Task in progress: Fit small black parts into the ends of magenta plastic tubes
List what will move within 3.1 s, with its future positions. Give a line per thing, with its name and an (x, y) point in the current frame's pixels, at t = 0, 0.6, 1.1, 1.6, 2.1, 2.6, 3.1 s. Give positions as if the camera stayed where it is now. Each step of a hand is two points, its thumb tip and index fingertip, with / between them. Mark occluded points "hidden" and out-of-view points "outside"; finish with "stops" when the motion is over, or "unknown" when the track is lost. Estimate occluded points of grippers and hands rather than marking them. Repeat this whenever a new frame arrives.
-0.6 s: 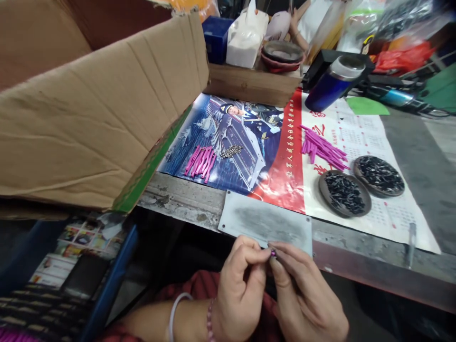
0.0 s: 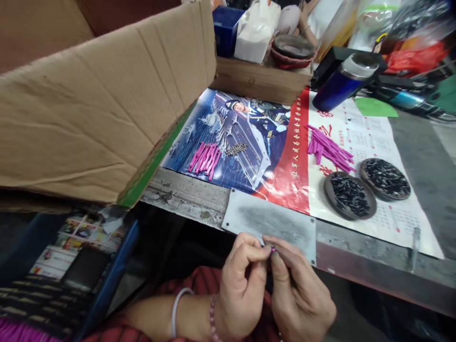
magenta plastic tube: (273, 249) (277, 259) (272, 249) (273, 252) (269, 252) stops
left hand: (261, 257)/(274, 261) (260, 265)/(275, 263) (261, 258)/(272, 257) (263, 260)/(272, 267) (259, 261)/(268, 267) (259, 261)/(271, 261) (258, 261)/(269, 264)
right hand: (274, 255)/(265, 249) (273, 261)/(271, 256) (272, 255)/(267, 244) (271, 255)/(265, 251) (273, 247)/(259, 256) (267, 255)/(260, 270) (266, 255)/(264, 272)

